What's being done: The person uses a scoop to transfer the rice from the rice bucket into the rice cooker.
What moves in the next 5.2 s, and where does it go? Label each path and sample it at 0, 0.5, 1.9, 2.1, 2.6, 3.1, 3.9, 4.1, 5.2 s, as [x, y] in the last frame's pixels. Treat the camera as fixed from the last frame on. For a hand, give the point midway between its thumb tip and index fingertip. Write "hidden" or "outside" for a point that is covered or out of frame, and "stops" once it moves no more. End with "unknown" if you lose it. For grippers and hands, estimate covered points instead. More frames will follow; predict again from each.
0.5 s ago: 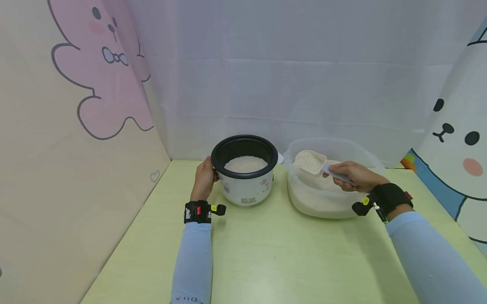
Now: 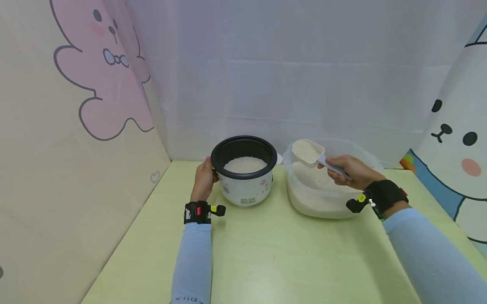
white plastic rice scoop: [312, 155] [291, 143] [270, 136] [267, 136] [260, 138] [255, 139] [248, 142] [247, 142] [266, 140]
right hand: [322, 164] [298, 155] [271, 148] [269, 149] [264, 152] [257, 154] [251, 157] [250, 157] [270, 153]

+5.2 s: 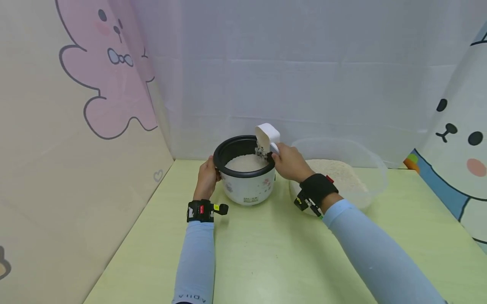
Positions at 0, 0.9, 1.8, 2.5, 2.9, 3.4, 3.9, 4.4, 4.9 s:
white plastic rice scoop: [269, 139] [270, 138] [288, 136] [317, 156] [321, 166] [316, 176] [313, 179] [312, 180] [310, 174]
right hand: [273, 153] [276, 154] [296, 152] [323, 173] [325, 181] [315, 184] [322, 186] [320, 187] [317, 184]

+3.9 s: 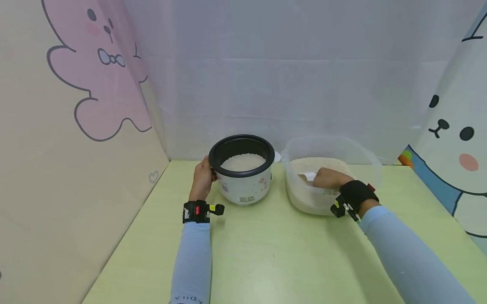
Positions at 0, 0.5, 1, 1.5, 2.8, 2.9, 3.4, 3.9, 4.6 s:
white plastic rice scoop: [309, 177] [308, 178] [305, 172] [305, 170] [313, 153] [313, 151] [309, 141] [287, 136] [273, 136]
right hand: [317, 185] [316, 186] [312, 182] [310, 176] [317, 160] [318, 159] [312, 150] [291, 147] [277, 148]

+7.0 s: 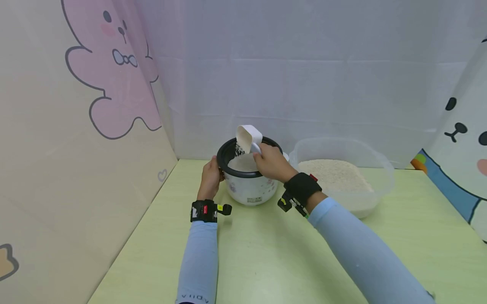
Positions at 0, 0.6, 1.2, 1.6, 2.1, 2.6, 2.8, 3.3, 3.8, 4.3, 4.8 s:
white plastic rice scoop: [250, 140] [257, 143] [267, 139] [270, 139] [269, 141] [270, 141] [268, 142] [286, 134] [318, 146] [325, 164] [320, 172]
right hand: [253, 154] [261, 157] [272, 155] [275, 155] [276, 157] [278, 158] [279, 159] [295, 151] [324, 165] [328, 181] unknown

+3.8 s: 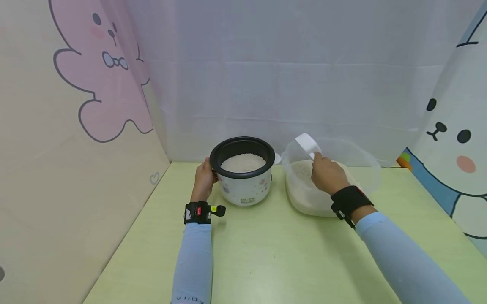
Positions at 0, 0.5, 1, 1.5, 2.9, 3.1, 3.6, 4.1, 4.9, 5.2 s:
white plastic rice scoop: [309, 146] [316, 164] [311, 171] [307, 179] [306, 173] [306, 171] [305, 165] [311, 157] [308, 142] [298, 139]
right hand: [315, 164] [319, 180] unknown

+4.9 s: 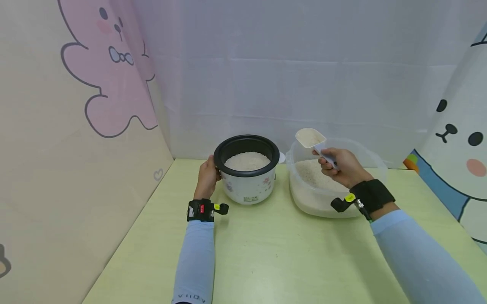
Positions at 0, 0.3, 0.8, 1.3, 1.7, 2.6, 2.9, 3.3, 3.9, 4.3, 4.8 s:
white plastic rice scoop: [314, 141] [303, 139] [288, 138] [282, 138] [275, 138] [266, 136] [263, 135] [259, 137] [251, 139] [248, 139] [258, 144]
right hand: [317, 150] [306, 148] [291, 150] [283, 152] [275, 153] [265, 150] [262, 148] [260, 151] [253, 154] [251, 154] [263, 158]

